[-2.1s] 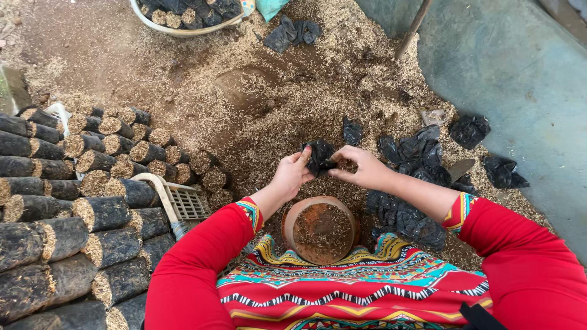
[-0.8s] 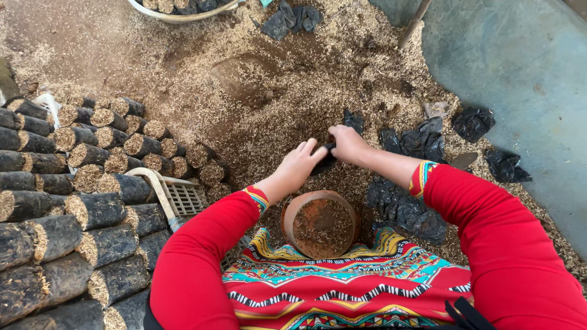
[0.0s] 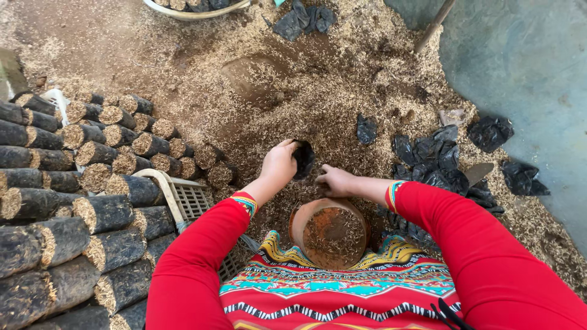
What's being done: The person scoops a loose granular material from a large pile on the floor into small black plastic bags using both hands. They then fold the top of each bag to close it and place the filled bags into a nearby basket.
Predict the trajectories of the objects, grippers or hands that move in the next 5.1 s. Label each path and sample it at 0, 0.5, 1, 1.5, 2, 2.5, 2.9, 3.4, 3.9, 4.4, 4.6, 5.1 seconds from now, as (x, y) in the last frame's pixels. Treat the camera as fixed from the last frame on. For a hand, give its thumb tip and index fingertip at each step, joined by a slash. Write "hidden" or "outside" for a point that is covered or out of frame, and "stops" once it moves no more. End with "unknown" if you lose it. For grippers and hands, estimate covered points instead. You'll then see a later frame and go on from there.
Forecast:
black plastic planting bag: (302, 159) (316, 169) (332, 176) (341, 215) (345, 231) (347, 229) (350, 233) (347, 235) (347, 226) (343, 219) (335, 216) (341, 212)
small crumpled black plastic bag: (366, 129) (366, 129) (366, 129) (365, 132) (379, 139) (454, 98) stops
left hand: (290, 157)/(298, 144) (306, 169)/(311, 153) (323, 187)/(327, 162) (329, 213)/(342, 196) (331, 232)/(341, 224) (334, 232)/(347, 212) (337, 235)/(348, 217) (335, 234)/(344, 226) (331, 223)/(342, 210) (326, 216)/(339, 204) (325, 216)/(326, 211) (324, 218)/(328, 216)
right hand: (326, 195)/(317, 184) (333, 164)/(325, 158) (347, 201)/(345, 195) (375, 146)/(363, 140) (381, 138)/(381, 132) (354, 179)/(364, 153) (354, 168)/(362, 152) (344, 156)/(348, 154) (336, 195)/(334, 175) (347, 196)/(334, 181) (341, 215)/(335, 182) (356, 225)/(344, 214)

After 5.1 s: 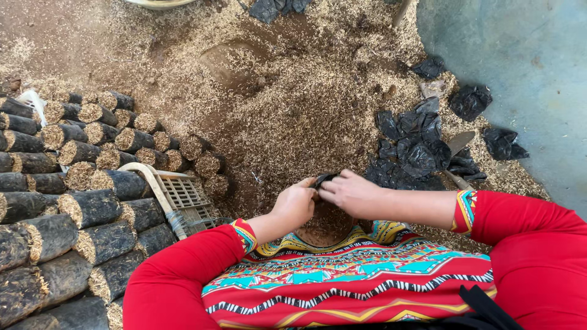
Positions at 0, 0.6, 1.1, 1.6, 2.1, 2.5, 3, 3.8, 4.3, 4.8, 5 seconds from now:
black plastic planting bag: (325, 193) (326, 200) (326, 200) (320, 197) (317, 201) (322, 201) (320, 201) (313, 199) (317, 203) (322, 204) (325, 202)
left hand: (309, 201)/(313, 199) (305, 207)/(318, 188) (307, 203)/(323, 185) (307, 199)/(313, 183) (310, 206)/(314, 181) (308, 205)/(315, 187) (306, 203)/(321, 186) (309, 196)/(315, 187) (305, 199)/(316, 185) (308, 202)/(317, 187) (307, 208)/(315, 191)
right hand: (340, 205)/(327, 195) (324, 154)/(326, 127) (322, 177)/(313, 160) (308, 180)/(301, 170) (332, 203)/(316, 195) (334, 194)/(327, 195) (317, 172)/(320, 148) (317, 203)/(309, 179) (334, 210)/(327, 205) (341, 209)/(326, 210) (347, 178)/(335, 182)

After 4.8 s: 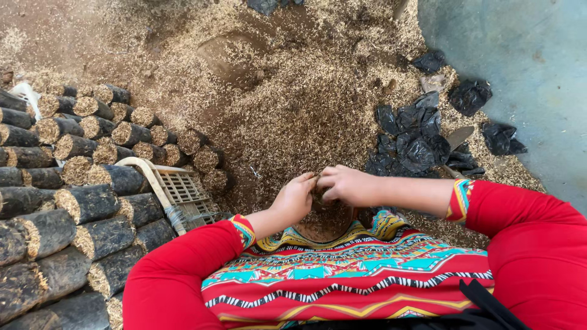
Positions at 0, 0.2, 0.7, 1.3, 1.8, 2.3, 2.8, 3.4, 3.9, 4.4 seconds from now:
left hand: (308, 192)/(316, 178) (307, 198)/(315, 182) (314, 219)/(318, 215) (312, 183)/(310, 172) (309, 179)/(308, 172) (309, 184)/(306, 179) (311, 202)/(317, 178) (310, 202)/(311, 175) (311, 199)/(311, 213) (307, 202)/(308, 219)
right hand: (340, 200)/(326, 201) (347, 169)/(335, 173) (316, 165)/(315, 146) (335, 188)/(317, 178) (335, 201)/(314, 193) (338, 208)/(323, 203) stops

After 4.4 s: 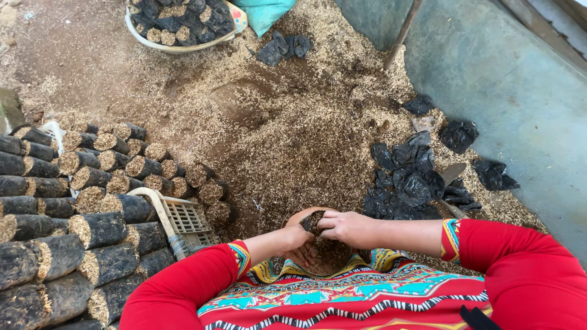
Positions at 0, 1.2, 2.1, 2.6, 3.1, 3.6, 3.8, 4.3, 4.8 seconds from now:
black plastic planting bag: (316, 226) (317, 229) (319, 228) (309, 250) (321, 232) (323, 231) (324, 234) (321, 226) (321, 222)
left hand: (311, 235)/(313, 253) (313, 224)/(301, 226) (310, 231)/(302, 241) (310, 231)/(301, 240) (311, 232)/(305, 242) (310, 231)/(303, 244) (312, 234)/(302, 243) (313, 230)/(313, 249) (310, 219)/(316, 209)
right hand: (337, 240)/(324, 236) (337, 244)/(324, 238) (359, 264)/(354, 227) (325, 216)/(326, 206) (322, 182)/(325, 180) (336, 177)/(324, 170) (332, 190)/(326, 176) (331, 204)/(322, 195) (325, 218)/(304, 203)

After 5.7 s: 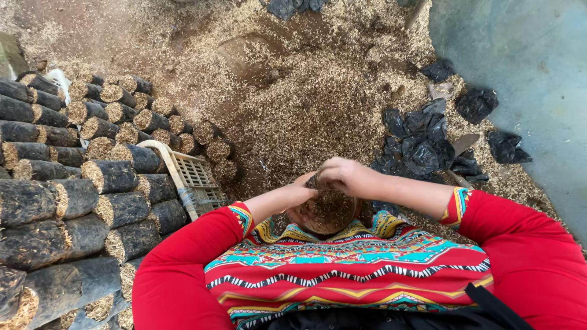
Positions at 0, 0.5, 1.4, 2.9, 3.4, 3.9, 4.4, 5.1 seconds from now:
black plastic planting bag: (328, 193) (330, 198) (327, 197) (324, 178) (278, 169) (234, 193) (231, 183) (229, 167)
left hand: (320, 188)/(329, 175) (325, 203)/(326, 219) (324, 209)/(321, 222) (305, 183)/(301, 190) (273, 198)/(264, 192) (250, 203)/(246, 211) (225, 195)/(232, 197) (248, 175)/(257, 183)
right hand: (332, 185)/(321, 179) (351, 201)/(332, 193) (342, 213)/(326, 205) (329, 175)/(325, 168) (352, 189)/(345, 173) (378, 203)/(370, 191) (380, 205)/(372, 194) (421, 180)/(412, 168)

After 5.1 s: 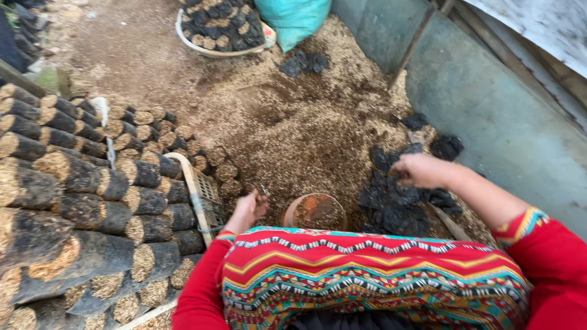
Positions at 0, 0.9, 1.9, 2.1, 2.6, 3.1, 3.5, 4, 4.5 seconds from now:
crumpled black plastic bag: (407, 190) (438, 180) (328, 129) (327, 129) (336, 128) (325, 134) (326, 137) (325, 142) (325, 138)
left hand: (256, 187)/(263, 195) (326, 180)/(322, 178) (315, 129)/(312, 131) (315, 131)/(311, 132) (314, 131)/(308, 131) (316, 131)/(324, 132) (324, 131)/(326, 133) stops
right hand: (400, 186)/(394, 177) (430, 197)/(423, 174) (347, 119)/(348, 121) (346, 125)/(343, 124) (341, 129)/(342, 129) (333, 134)/(334, 125) (330, 136)/(331, 126) (331, 138)/(331, 136) (335, 137)/(333, 137)

